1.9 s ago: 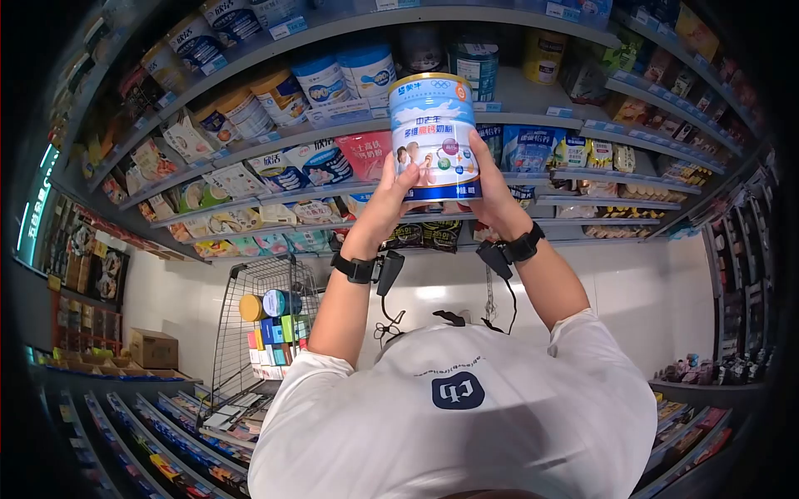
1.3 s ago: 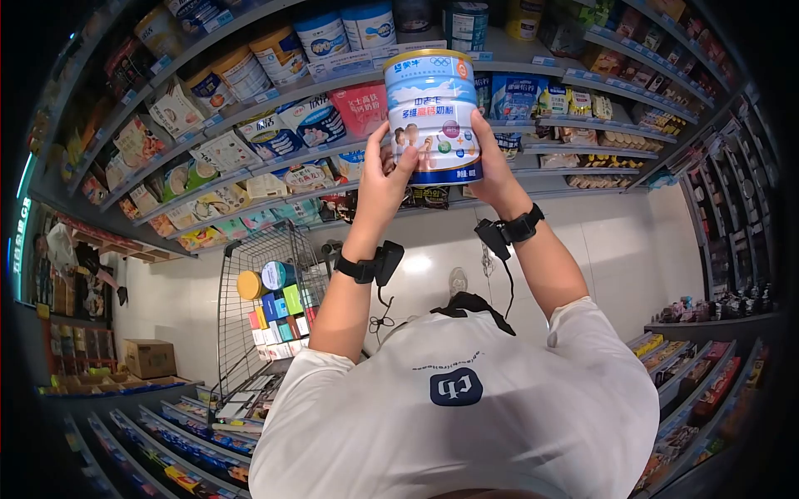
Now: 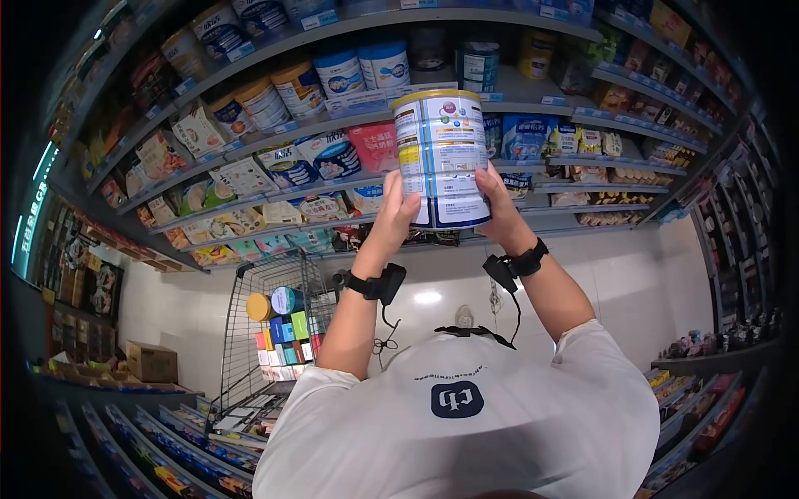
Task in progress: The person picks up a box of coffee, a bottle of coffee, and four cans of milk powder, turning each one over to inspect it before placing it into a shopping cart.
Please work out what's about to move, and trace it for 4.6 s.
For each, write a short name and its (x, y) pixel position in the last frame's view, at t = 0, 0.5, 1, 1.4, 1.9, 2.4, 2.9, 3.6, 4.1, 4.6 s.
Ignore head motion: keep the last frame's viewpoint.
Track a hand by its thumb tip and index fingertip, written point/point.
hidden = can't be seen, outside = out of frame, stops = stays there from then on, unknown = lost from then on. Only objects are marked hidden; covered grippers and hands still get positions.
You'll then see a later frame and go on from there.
light blue milk powder can with yellow lid: (442, 158) (432, 159) (439, 144) (430, 152) (372, 200) (281, 227) (248, 268) (254, 269) (278, 273) (298, 278)
left hand: (411, 195)/(409, 164) (406, 189)/(418, 168) (448, 165)/(407, 131) (400, 163)/(406, 159) (388, 220)/(351, 202) (302, 256)/(262, 230) (273, 281)/(242, 277) (267, 273)/(255, 285) (285, 272)/(280, 288) (305, 282)/(305, 281)
right hand: (476, 171)/(455, 151) (467, 164)/(467, 135) (445, 173)/(476, 125) (458, 162)/(441, 150) (398, 209)/(382, 186) (299, 251)/(286, 199) (246, 263)/(243, 248) (250, 265)/(247, 259) (273, 270)/(271, 265) (292, 276)/(292, 269)

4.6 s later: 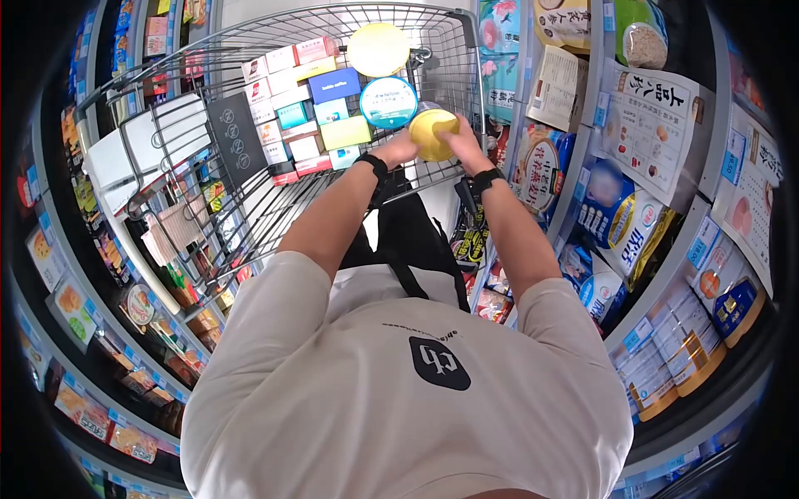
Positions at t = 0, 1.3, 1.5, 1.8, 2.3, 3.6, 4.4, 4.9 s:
light blue milk powder can with yellow lid: (433, 131) (425, 129) (423, 130) (423, 130) (424, 131) (420, 144) (417, 134) (416, 141)
left hand: (424, 146)/(428, 138) (375, 125)/(377, 124) (359, 121)/(362, 119) (356, 117)/(357, 112) (384, 111)/(358, 92) (383, 113)/(364, 104) (377, 117)/(359, 106) (371, 111)/(360, 99)
right hand: (438, 130)/(453, 115) (423, 156)/(441, 105) (429, 158)/(430, 105) (427, 158)/(431, 106) (427, 158)/(434, 107) (399, 115)/(406, 88) (406, 159)/(418, 103) (421, 178)/(426, 118)

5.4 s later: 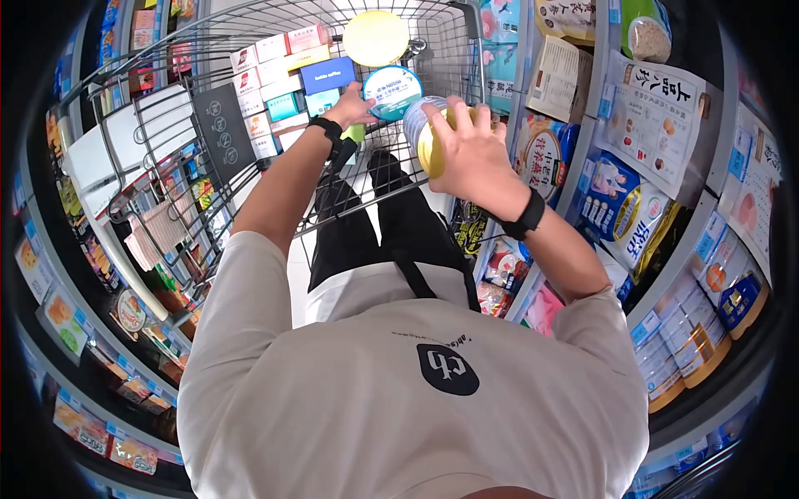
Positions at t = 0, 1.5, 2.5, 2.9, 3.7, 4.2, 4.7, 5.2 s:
light blue milk powder can with yellow lid: (429, 131) (380, 117) (396, 114) stops
teal milk powder can with printed lid: (392, 94) (434, 69) stops
left hand: (376, 99)/(364, 87) (353, 133)/(355, 112) (341, 124)/(342, 99) (352, 138)/(341, 114) (266, 251)/(259, 244) (274, 237)/(261, 230) (359, 230)/(361, 202) (492, 356)/(502, 340)
right hand: (442, 178)/(431, 109) (383, 144)/(368, 95) (404, 171)/(421, 158) (407, 186)/(419, 167) (398, 206)/(423, 182) (450, 263)/(462, 245) (463, 339)/(463, 332) (464, 384)/(471, 375)

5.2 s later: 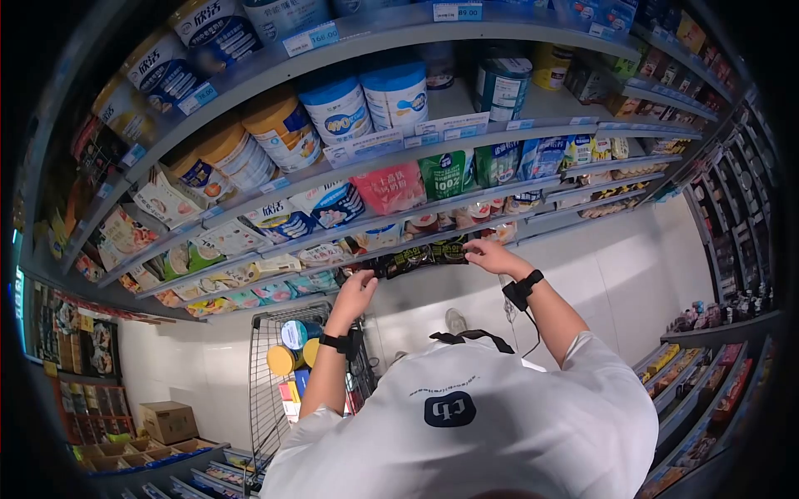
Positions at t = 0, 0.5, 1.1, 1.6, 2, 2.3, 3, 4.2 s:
white milk powder can with blue lid: (396, 95) (396, 95) (401, 90) (432, 99) (398, 164) (391, 224) (359, 329) (362, 293)
left hand: (375, 280)/(369, 272) (373, 146)/(362, 133) (406, 120)/(366, 90) (427, 156)/(371, 98) (428, 192)/(326, 150) (375, 261)/(318, 212) (354, 370)/(343, 313) (344, 322)/(346, 266)
right hand: (467, 258)/(466, 248) (442, 135)/(449, 108) (409, 119)/(422, 64) (423, 149)/(461, 73) (455, 151)/(426, 98) (440, 237)/(400, 227) (406, 362)/(389, 318) (398, 326)/(385, 256)

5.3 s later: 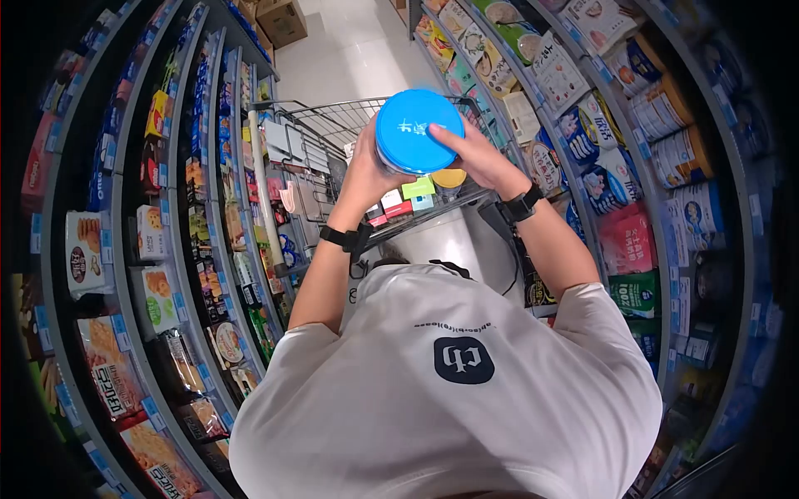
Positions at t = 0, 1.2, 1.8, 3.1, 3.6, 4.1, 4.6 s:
white milk powder can with blue lid: (417, 132) (342, 133) (333, 82) stops
wire shopping cart: (356, 181) (356, 181) (345, 154) (348, 96) (364, 99) (458, 41) (458, 41)
left hand: (411, 180)/(379, 118) (355, 162)/(341, 154) (277, 222)/(266, 218) (255, 152)/(251, 147) (248, 133)/(230, 139) (418, 102)/(418, 109) (688, 140)/(701, 133)
right hand: (433, 125)/(431, 111) (348, 125)/(360, 119) (435, 188)/(434, 184) (463, 178)/(464, 176) (492, 288)/(490, 292) (579, 276)/(579, 273) (701, 174)/(718, 166)

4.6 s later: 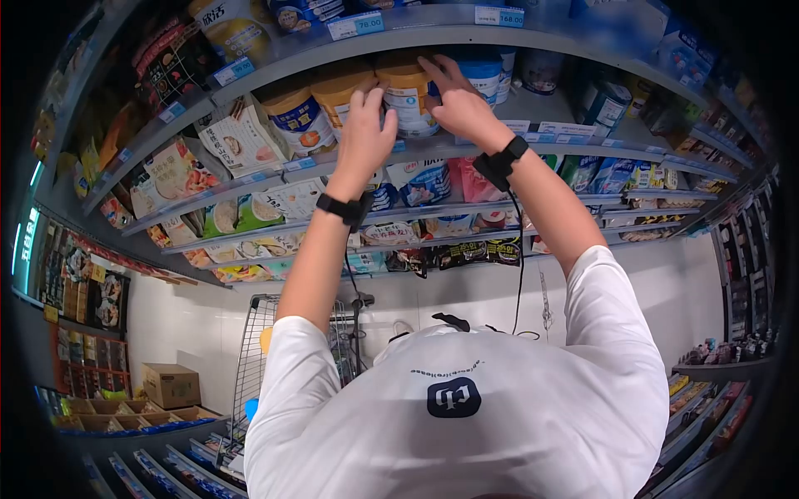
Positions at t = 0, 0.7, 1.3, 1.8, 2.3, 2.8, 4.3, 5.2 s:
gold and blue milk powder can: (407, 96) (415, 94) (413, 104) (425, 126) (419, 176) (403, 196) (388, 220) (415, 228)
left hand: (392, 111)/(385, 84) (410, 131)/(405, 111) (421, 137)/(381, 116) (443, 186)/(404, 126) (433, 211)/(427, 185) (406, 269)/(360, 210) (385, 286)/(359, 236) (394, 294)/(380, 232)
right hand: (434, 96)/(428, 64) (411, 127)/(443, 76) (413, 134)/(440, 82) (429, 189)/(459, 108) (501, 195)/(483, 155) (411, 277)/(446, 203) (417, 320)/(450, 243) (465, 289)/(441, 242)

